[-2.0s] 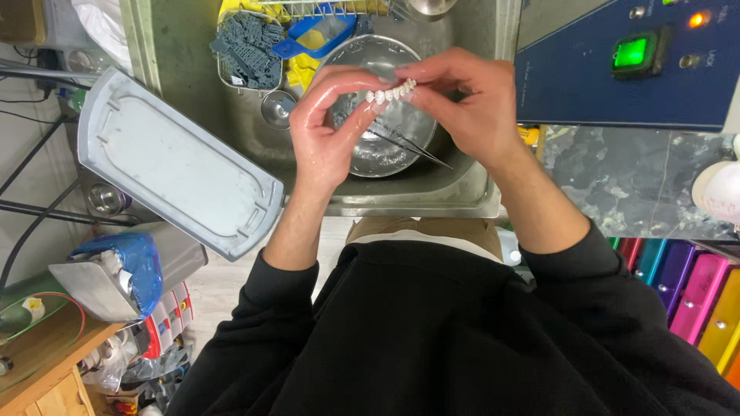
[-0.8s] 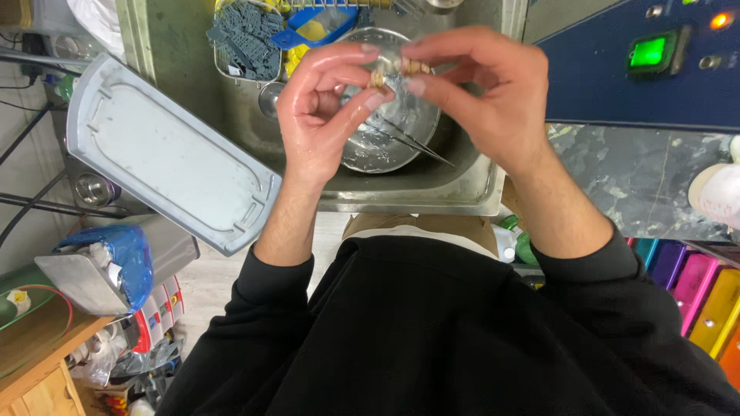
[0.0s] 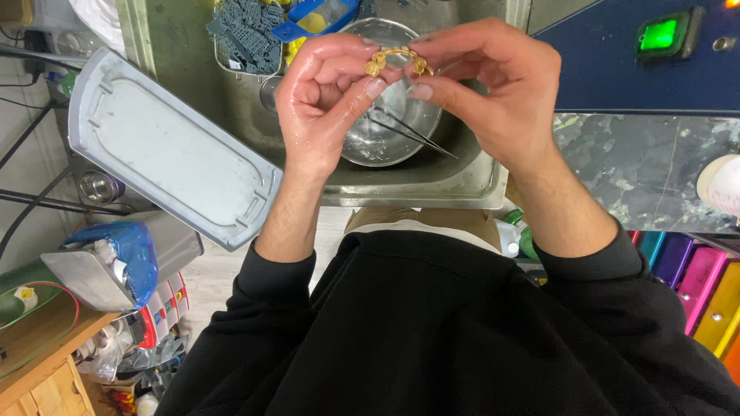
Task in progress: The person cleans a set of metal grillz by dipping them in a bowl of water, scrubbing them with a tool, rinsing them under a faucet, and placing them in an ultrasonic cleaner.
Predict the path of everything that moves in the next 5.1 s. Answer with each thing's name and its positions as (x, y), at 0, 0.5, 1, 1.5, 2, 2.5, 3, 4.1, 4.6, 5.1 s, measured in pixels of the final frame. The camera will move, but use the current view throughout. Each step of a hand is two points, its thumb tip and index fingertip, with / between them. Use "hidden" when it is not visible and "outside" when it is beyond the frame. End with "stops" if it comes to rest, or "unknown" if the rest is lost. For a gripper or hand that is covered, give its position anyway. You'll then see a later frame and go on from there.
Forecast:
gold grillz with white stones: (397, 54) (395, 58) (396, 104) (390, 99) (385, 95) (390, 92) (390, 79) (423, 64) (437, 59) (444, 58)
long metal tweezers with blue tips: (413, 134) (413, 134) (413, 134) (411, 120) (480, 116) (491, 134) (485, 137) (496, 131) (519, 123) (521, 118)
left hand: (381, 78)/(370, 53) (381, 66)/(377, 46) (388, 92)/(387, 85) (363, 84)/(360, 85) (354, 75)/(362, 86) (389, 102)/(388, 87) (394, 88)/(395, 73) (421, 74)/(418, 57) (435, 77)/(428, 64) (459, 90)/(466, 76)
right hand: (409, 89)/(424, 48) (412, 78)/(412, 56) (397, 104)/(399, 94) (416, 144)/(419, 142) (474, 142)/(473, 140) (479, 152)/(473, 151) (478, 148)/(463, 145) (480, 158)/(474, 148) stops

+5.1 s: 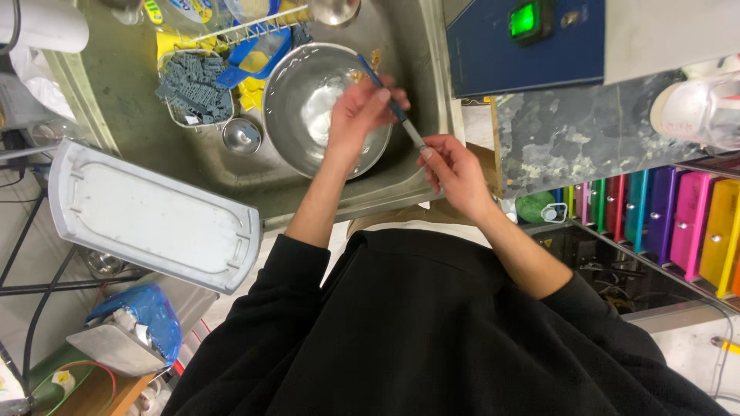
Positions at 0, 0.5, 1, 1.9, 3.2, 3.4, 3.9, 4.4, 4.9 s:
gold grillz with white stones: (367, 68) (365, 30) outside hidden outside outside outside outside outside
long metal tweezers with blue tips: (408, 126) (405, 107) (401, 84) (409, 58) (422, 63) (420, 68) (420, 74) (411, 51) (406, 47)
left hand: (385, 95)/(391, 80) (393, 63)/(406, 62) (391, 34)/(400, 30) outside outside outside outside outside outside
right hand: (426, 152)/(421, 146) (415, 127)/(406, 125) (410, 104)/(400, 102) (420, 77)/(408, 72) (429, 64)/(419, 76) (429, 64)/(417, 73) (427, 63)/(416, 64) (418, 64)/(411, 63) (413, 66)/(407, 64)

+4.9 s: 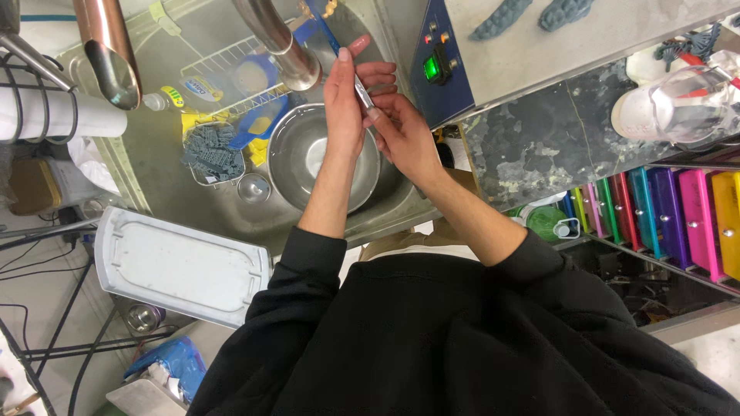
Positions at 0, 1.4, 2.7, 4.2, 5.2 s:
gold grillz with white stones: (319, 8) (340, 14) (338, 7) hidden (341, 4)
long metal tweezers with blue tips: (364, 97) (375, 94) (382, 117) stops
left hand: (343, 53)/(370, 41) (362, 50)/(389, 40) (359, 26)/(397, 25) (356, 26)/(391, 24) (362, 28)/(391, 31)
right hand: (372, 110)/(369, 110) (385, 114)/(378, 114) (377, 94)/(375, 106) (373, 92)/(372, 105) (382, 91)/(374, 115)

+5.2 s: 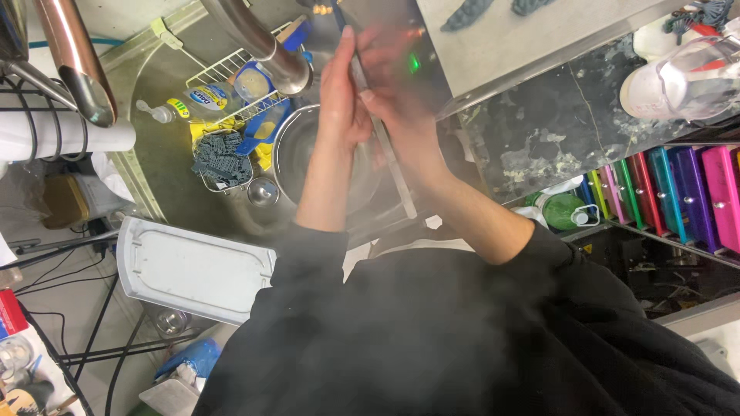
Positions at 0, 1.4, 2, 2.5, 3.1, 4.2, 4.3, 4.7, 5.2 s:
gold grillz with white stones: (323, 9) (307, 17) (344, 89) (334, 160) (320, 151) (308, 166) (297, 168) (285, 179) (290, 182)
long metal tweezers with blue tips: (375, 118) (362, 123) (384, 155) (364, 182) (348, 174) (348, 190) (335, 185) (296, 211) (296, 211)
left hand: (347, 31)/(379, 30) (328, 41)/(364, 32) (361, 100)/(385, 102) (322, 163)/(322, 167) (324, 159)/(319, 155) (299, 166)/(293, 160) (286, 172)/(280, 164) (276, 187)/(259, 173) (281, 189)/(264, 171)
right hand: (368, 92)/(362, 117) (356, 104)/(353, 106) (380, 144)/(379, 155) (358, 177)/(365, 180) (344, 167)/(349, 175) (357, 189)/(364, 186) (343, 188)/(345, 183) (300, 180)/(291, 164) (304, 181)/(297, 164)

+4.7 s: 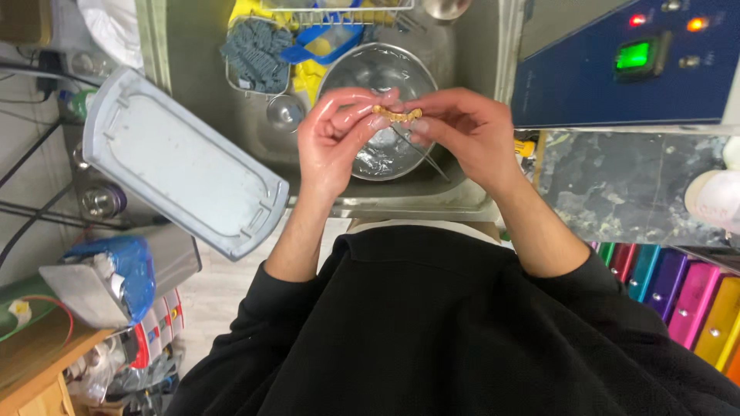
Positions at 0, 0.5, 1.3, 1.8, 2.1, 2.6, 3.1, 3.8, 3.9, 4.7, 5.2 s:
gold grillz with white stones: (398, 116) (411, 123) (403, 121) (402, 141) (402, 145) (400, 149) (399, 141) (418, 146) (404, 112) hidden hidden
left hand: (386, 119)/(375, 93) (399, 125)/(391, 94) (390, 129)/(374, 102) (385, 146)/(364, 121) (387, 150)/(362, 126) (383, 154)/(359, 122) (390, 151)/(363, 128) (409, 151)/(385, 121) (403, 125)/(396, 98) (373, 140)/(376, 134) (369, 129)/(365, 123)
right hand: (412, 126)/(411, 102) (426, 129)/(427, 105) (416, 132)/(425, 97) (428, 149)/(441, 112) (422, 159)/(443, 119) (422, 151)/(438, 103) (418, 153)/(434, 113) (432, 157)/(458, 127) (417, 121)/(430, 105) (433, 160)/(432, 148) (405, 156)/(407, 140)

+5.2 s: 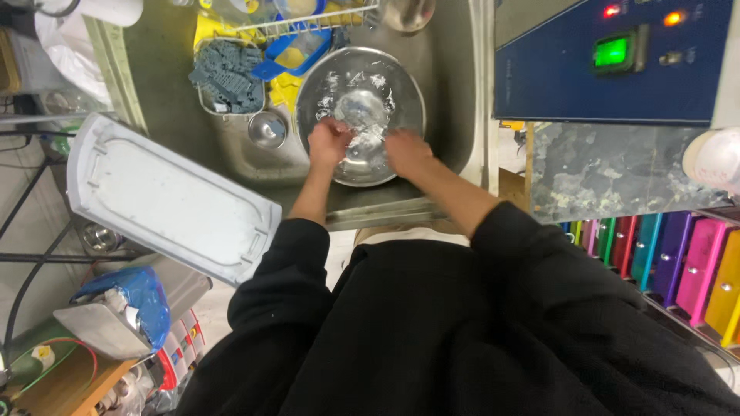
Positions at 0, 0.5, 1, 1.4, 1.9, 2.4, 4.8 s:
gold grillz with white stones: hidden hidden (353, 113) (351, 108) (362, 109) (386, 79) hidden
long metal tweezers with blue tips: (391, 138) (418, 136) (425, 136) (419, 145) (425, 155) (440, 143) hidden
left hand: (349, 135)/(344, 130) (349, 126)/(345, 120) (357, 116)/(356, 108) (360, 112)/(351, 102) (364, 121)/(339, 82) (388, 117)/(383, 101) unknown
right hand: (389, 156)/(389, 140) (427, 147)/(425, 147) (435, 148)/(430, 146) (437, 163)/(432, 152) (444, 172)/(437, 157) (452, 167)/(443, 158) outside

